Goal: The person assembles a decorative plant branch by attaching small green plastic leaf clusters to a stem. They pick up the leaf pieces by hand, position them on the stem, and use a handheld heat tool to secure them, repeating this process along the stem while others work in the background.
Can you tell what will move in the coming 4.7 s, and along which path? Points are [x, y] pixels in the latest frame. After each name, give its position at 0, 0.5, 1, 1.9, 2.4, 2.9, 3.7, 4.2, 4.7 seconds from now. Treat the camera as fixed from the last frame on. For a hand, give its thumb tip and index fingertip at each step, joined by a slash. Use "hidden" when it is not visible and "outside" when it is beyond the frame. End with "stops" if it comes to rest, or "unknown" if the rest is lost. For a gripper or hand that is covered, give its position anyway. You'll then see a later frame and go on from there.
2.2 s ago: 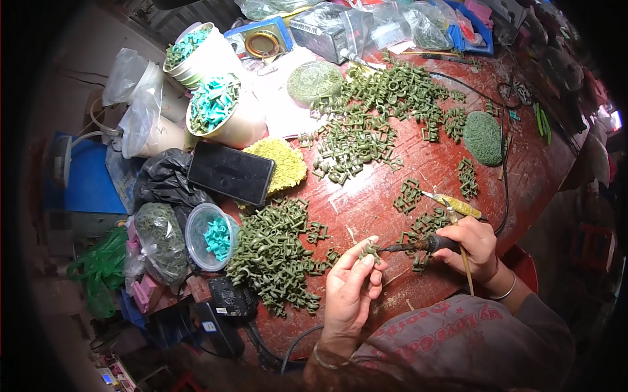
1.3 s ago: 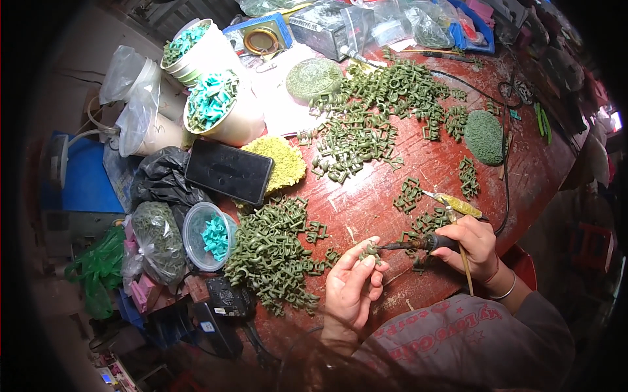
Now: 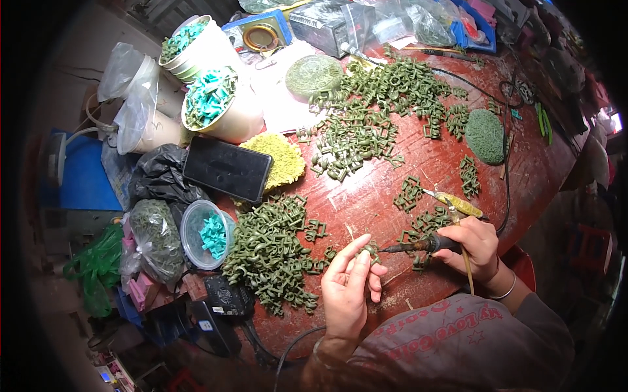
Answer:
left hand: [363, 255]/[364, 236] [363, 256]/[365, 237] [363, 256]/[365, 237] [357, 256]/[375, 243] [358, 256]/[376, 244] unknown

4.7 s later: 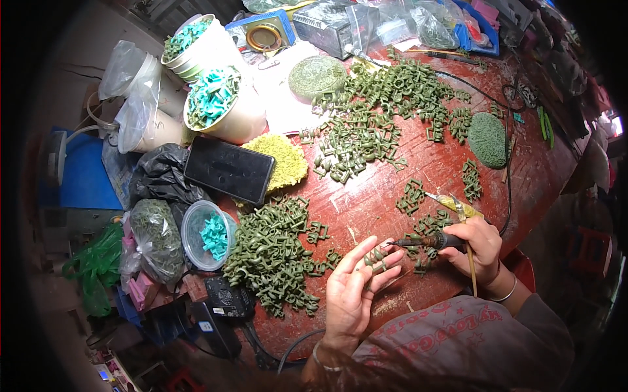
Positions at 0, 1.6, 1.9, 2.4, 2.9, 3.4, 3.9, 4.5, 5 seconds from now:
wooden-handled craft knife: [469, 252] [441, 252] [451, 255] [440, 264] [439, 276] [434, 282] [432, 285] [438, 276] [437, 276]
left hand: [368, 264]/[372, 238] [381, 264]/[378, 248] stops
right hand: [439, 251]/[450, 231] [419, 251]/[408, 236] [415, 253]/[408, 247] [406, 258]/[402, 251] [403, 266]/[400, 259] [403, 275]/[397, 262] [406, 280]/[394, 266] [404, 269]/[399, 259] [404, 272]/[398, 259]

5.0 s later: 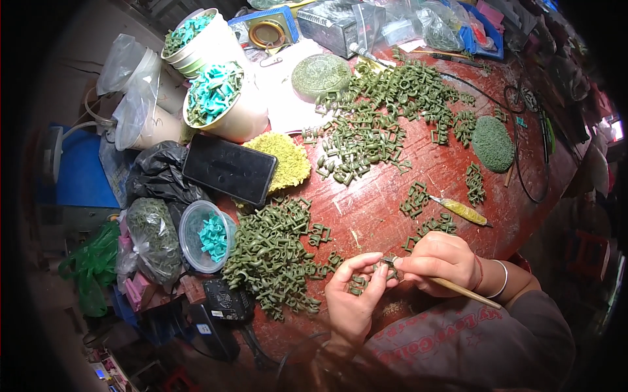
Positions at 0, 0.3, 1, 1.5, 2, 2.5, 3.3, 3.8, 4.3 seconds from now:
wooden-handled craft knife: [440, 281] [438, 282] [435, 290] [434, 290] [434, 291] [440, 283] [445, 258] [462, 245] [418, 292]
left hand: [384, 269]/[378, 253] [384, 269]/[379, 253] [387, 272]/[381, 256] [386, 274]/[382, 259] [389, 274]/[383, 258] [388, 278]/[385, 260] [391, 276]/[390, 263] [386, 267]/[385, 256] [338, 256]/[378, 235]
right hand: [406, 276]/[401, 263] [404, 278]/[400, 265] [402, 290]/[397, 271] [406, 289]/[398, 271] [405, 289]/[398, 271] [403, 293]/[398, 278] [407, 275]/[405, 270] [427, 248]/[419, 239] [394, 291]/[389, 282]

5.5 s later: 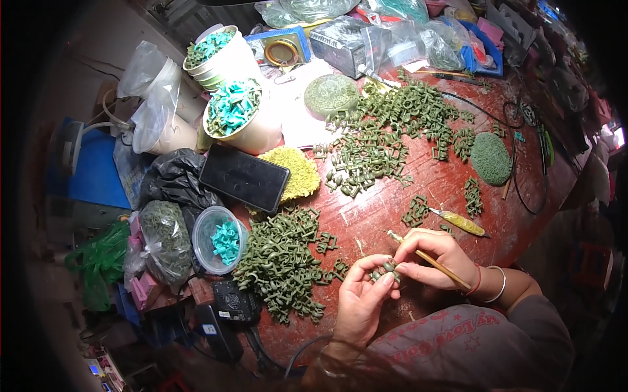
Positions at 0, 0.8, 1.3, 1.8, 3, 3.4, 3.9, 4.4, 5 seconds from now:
wooden-handled craft knife: [430, 260] [438, 284] [438, 289] [437, 295] [446, 279] [448, 261] [445, 264] [444, 279] [441, 288]
small green plastic leaf cluster: [386, 272] [384, 276] [383, 279] [384, 283] [381, 286] [376, 283] [374, 285] [378, 282] [378, 283]
left hand: [388, 277]/[385, 257] [381, 274]/[380, 257] [382, 274]/[381, 261] [375, 270]/[382, 268] [372, 270]/[383, 272] [383, 276]/[386, 264] [381, 275]/[382, 265] [386, 276]/[384, 268] [386, 277]/[385, 269]
right hand: [401, 269]/[400, 261] [408, 275]/[403, 262] [405, 279]/[401, 266] [405, 287]/[399, 272] [408, 277]/[408, 266] [410, 264]/[406, 254] [407, 271]/[402, 261] [406, 279]/[401, 266] [406, 284]/[401, 271]

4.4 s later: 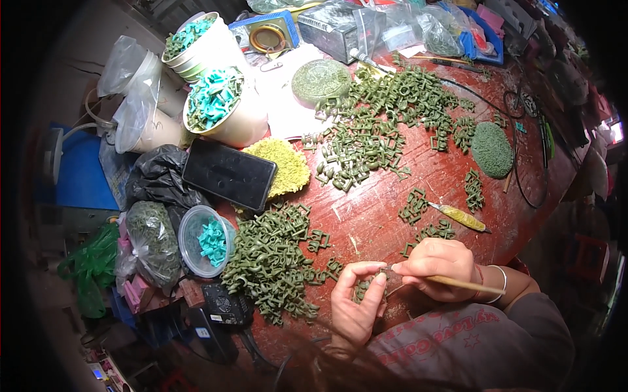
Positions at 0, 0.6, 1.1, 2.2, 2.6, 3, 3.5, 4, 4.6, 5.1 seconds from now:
wooden-handled craft knife: [444, 280] [440, 290] [438, 295] [445, 280] [440, 281] [431, 274] [447, 279] [453, 295] [455, 264] [447, 266]
small green plastic leaf cluster: [373, 282] [374, 282] [374, 282] [371, 283] [371, 286] [383, 278] [380, 277] [385, 280] hidden hidden
left hand: [381, 275]/[379, 267] [382, 277]/[380, 267] [382, 277]/[377, 267] [382, 277]/[379, 266] [385, 278]/[378, 265] [391, 280]/[384, 260] [384, 277]/[376, 262] [385, 281]/[380, 265] [344, 278]/[334, 263] [336, 277]/[328, 266]
right hand: [403, 280]/[398, 267] [403, 285]/[398, 272] [405, 291]/[396, 273] [405, 277]/[401, 268] [403, 277]/[398, 267] [401, 269]/[395, 260] [408, 276]/[403, 266] [414, 294]/[410, 277] [415, 268]/[411, 258] [409, 270]/[404, 261]

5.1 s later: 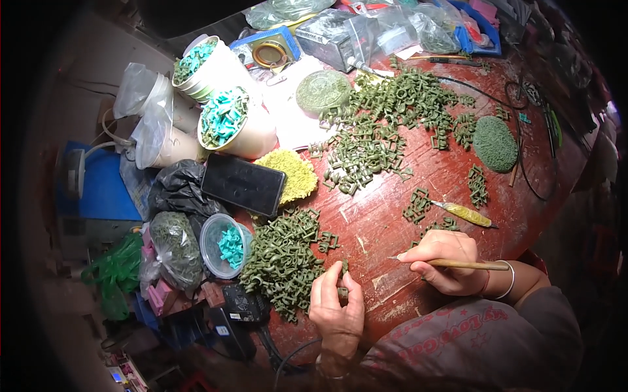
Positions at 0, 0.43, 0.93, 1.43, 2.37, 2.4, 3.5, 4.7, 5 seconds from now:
wooden-handled craft knife: [448, 263] [447, 255] [440, 276] [438, 275] [426, 249] [426, 249] [448, 265] [440, 269] [444, 275]
small green plastic leaf cluster: [344, 271] [381, 268] [384, 271] [381, 274] [361, 286] [361, 286] [376, 281] stops
left hand: [346, 276]/[338, 265] [376, 274]/[374, 254] [378, 275]/[378, 257] [380, 275]/[378, 256] [378, 278]/[373, 277] [379, 277]/[373, 276] [389, 273]/[385, 261] stops
right hand: [412, 267]/[406, 258] [413, 261]/[405, 248] [405, 280]/[399, 266] [405, 275]/[399, 265] [413, 258]/[415, 237] [413, 262]/[414, 239] [415, 280]/[416, 259] [406, 272]/[399, 257] [410, 272]/[401, 261]

